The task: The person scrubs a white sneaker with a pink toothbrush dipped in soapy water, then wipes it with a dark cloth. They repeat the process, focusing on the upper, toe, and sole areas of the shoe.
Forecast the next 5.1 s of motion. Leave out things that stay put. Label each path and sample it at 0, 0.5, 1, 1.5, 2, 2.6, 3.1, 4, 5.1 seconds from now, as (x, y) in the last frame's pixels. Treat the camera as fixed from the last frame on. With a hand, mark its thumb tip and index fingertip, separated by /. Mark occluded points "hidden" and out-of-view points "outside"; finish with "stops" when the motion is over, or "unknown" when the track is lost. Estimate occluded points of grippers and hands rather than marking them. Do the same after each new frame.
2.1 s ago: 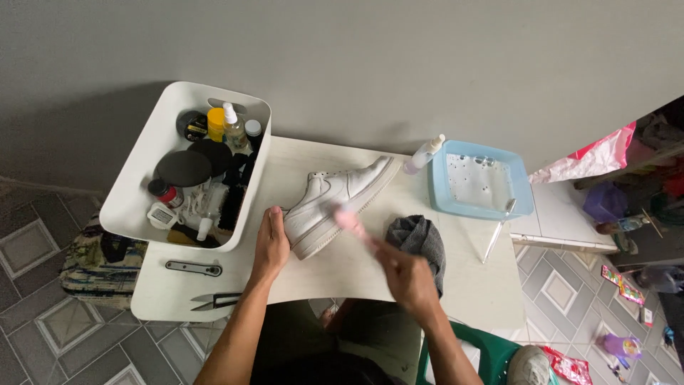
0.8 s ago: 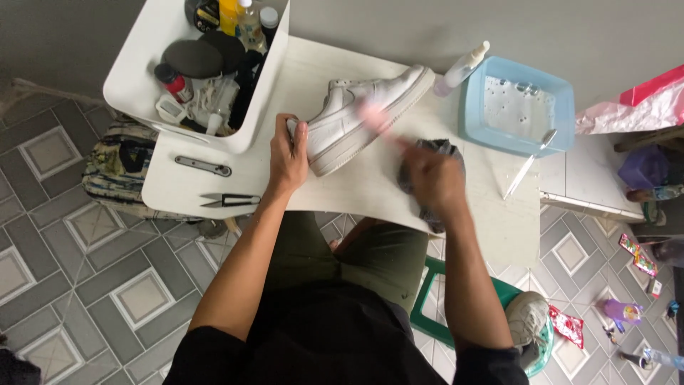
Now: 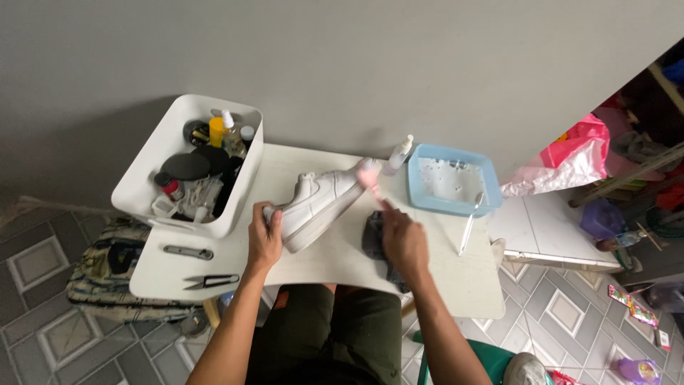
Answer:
pink brush: (375, 188) (359, 208) (376, 187) (373, 185) (335, 218) (431, 176) (446, 181) (359, 205) (324, 218)
left hand: (277, 211)/(273, 210) (286, 220)/(284, 210) (288, 220)/(284, 208) (278, 208)/(279, 203) (275, 204)/(277, 205) (276, 209)/(277, 205) (276, 209)/(277, 207) (276, 206)/(278, 203) (266, 203)/(281, 206)
right hand: (381, 215)/(377, 205) (381, 229)/(371, 214) (391, 204)/(380, 201) (388, 202)/(383, 193) (351, 236)/(345, 224) (445, 183)/(438, 199) (454, 207)/(456, 196) (375, 231)/(367, 212) (341, 238)/(347, 261)

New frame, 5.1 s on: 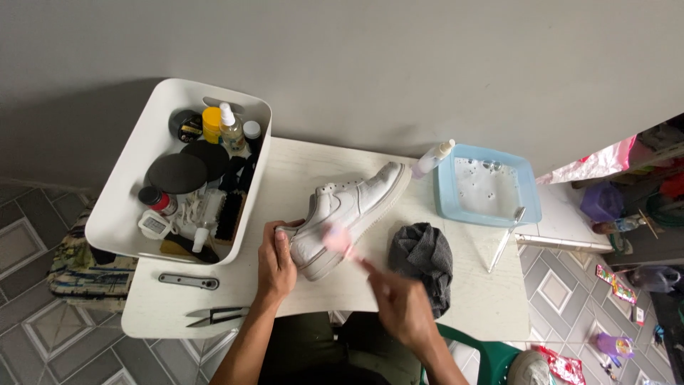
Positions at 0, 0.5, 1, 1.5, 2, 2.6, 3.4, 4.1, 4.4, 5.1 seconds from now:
pink brush: (351, 252) (398, 223) (357, 256) (394, 225) (380, 230) (362, 234) (408, 201) (350, 257) (357, 253) (344, 268)
right hand: (373, 279)/(380, 308) (411, 254)/(410, 234) (380, 281)/(369, 263) (412, 251)/(401, 234) (406, 256)/(395, 262) (392, 255)/(378, 246) (424, 232)/(417, 210) (376, 278)/(363, 262) (381, 274)/(367, 260) (370, 286)/(364, 299)

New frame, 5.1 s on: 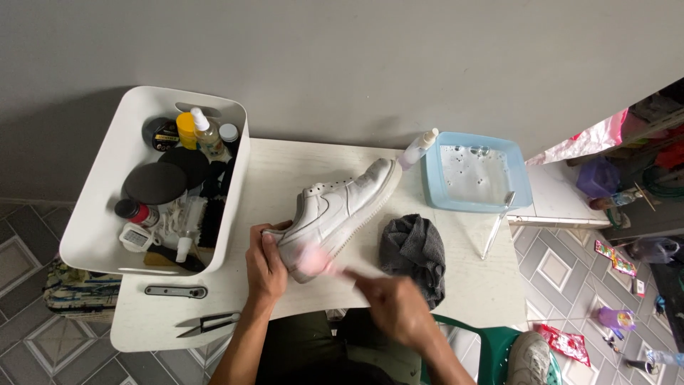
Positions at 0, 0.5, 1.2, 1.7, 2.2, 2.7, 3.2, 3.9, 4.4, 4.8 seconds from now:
pink brush: (332, 269) (329, 253) (319, 263) (350, 242) (381, 216) (341, 256) (381, 223) (351, 249) (392, 219) (362, 250)
right hand: (359, 286)/(355, 299) (350, 277)/(339, 258) (347, 281)/(335, 266) (369, 265)/(387, 288) (390, 254)/(387, 245) (365, 284)/(348, 259) (395, 251)/(388, 227) (376, 272)/(362, 248) (408, 253)/(404, 230) (382, 278)/(368, 261)

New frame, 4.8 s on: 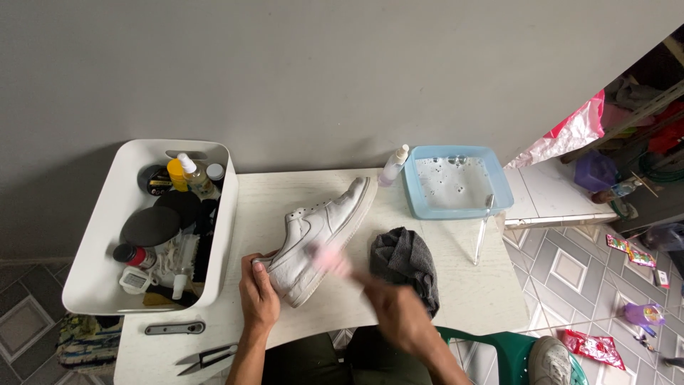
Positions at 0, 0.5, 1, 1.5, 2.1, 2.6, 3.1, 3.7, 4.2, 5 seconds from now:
pink brush: (346, 268) (369, 244) (337, 277) (361, 244) (369, 232) (335, 278) (341, 264) (333, 264) (334, 249) (365, 233)
right hand: (367, 293)/(354, 278) (392, 268)/(370, 248) (362, 297)/(347, 279) (382, 273)/(377, 250) (386, 264)/(382, 244) (363, 297)/(348, 282) (362, 288)/(353, 268) (354, 288)/(343, 270) (364, 276)/(348, 254) (389, 252)/(375, 247)

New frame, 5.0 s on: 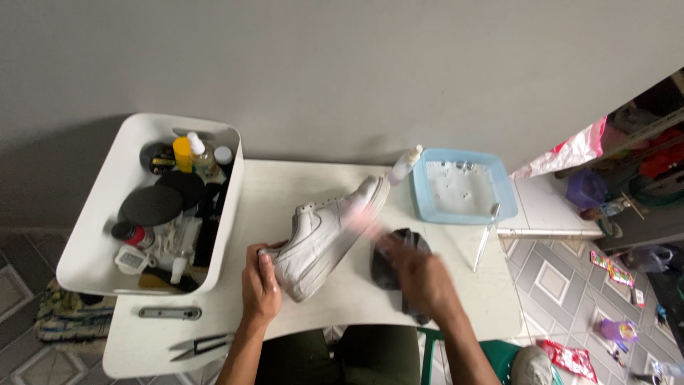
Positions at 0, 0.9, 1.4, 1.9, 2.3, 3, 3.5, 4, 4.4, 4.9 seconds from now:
white sneaker: (325, 238) (320, 237) (323, 239) (322, 238) (324, 240) (330, 248) (332, 245) (330, 244) (334, 246) (338, 250)
pink brush: (374, 231) (392, 211) (367, 222) (343, 248) (335, 258) (380, 220) (336, 268) (339, 262) (343, 259) (394, 220)
left hand: (264, 257)/(274, 249) (260, 255)/(270, 251) (261, 256)/(272, 253) (261, 256)/(272, 253) (264, 258)/(276, 247) (275, 270)/(281, 260) (271, 267)/(280, 251) (268, 265)/(280, 251) (274, 269)/(284, 254) (286, 283)/(287, 268)
right hand: (398, 252)/(383, 247) (415, 230)/(401, 218) (396, 242)/(380, 227) (368, 266)/(353, 256) (359, 269)/(345, 259) (400, 245)/(394, 230) (363, 282)/(347, 270) (360, 287)/(350, 269) (366, 283)/(358, 266) (412, 244)/(401, 229)

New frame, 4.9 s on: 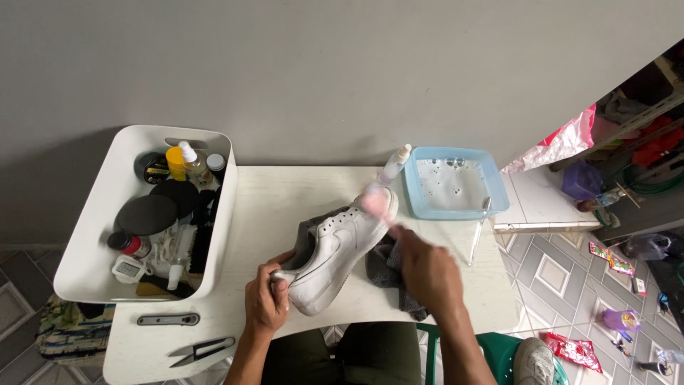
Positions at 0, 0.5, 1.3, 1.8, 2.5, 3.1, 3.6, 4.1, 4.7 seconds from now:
white sneaker: (333, 249) (330, 246) (323, 242) (321, 240) (324, 240) (323, 242) (324, 242) (325, 243) (339, 258)
pink brush: (387, 218) (366, 242) (420, 227) (450, 193) (442, 187) (441, 178) (454, 211) (361, 251) (387, 241)
left hand: (283, 283)/(284, 269) (274, 274)/(279, 264) (262, 262)/(274, 253) (262, 259)/(269, 250) (261, 259)/(272, 250) (262, 258)/(271, 251) (262, 260)/(271, 250) (301, 278)/(273, 251) (312, 292)/(288, 279)
right hand: (405, 240)/(394, 226) (394, 261)/(372, 247) (437, 251)/(430, 241) (464, 211)/(455, 204) (461, 198)/(450, 205) (456, 190)/(448, 188) (471, 231)/(462, 220) (386, 267)/(375, 257) (404, 258)/(396, 248)

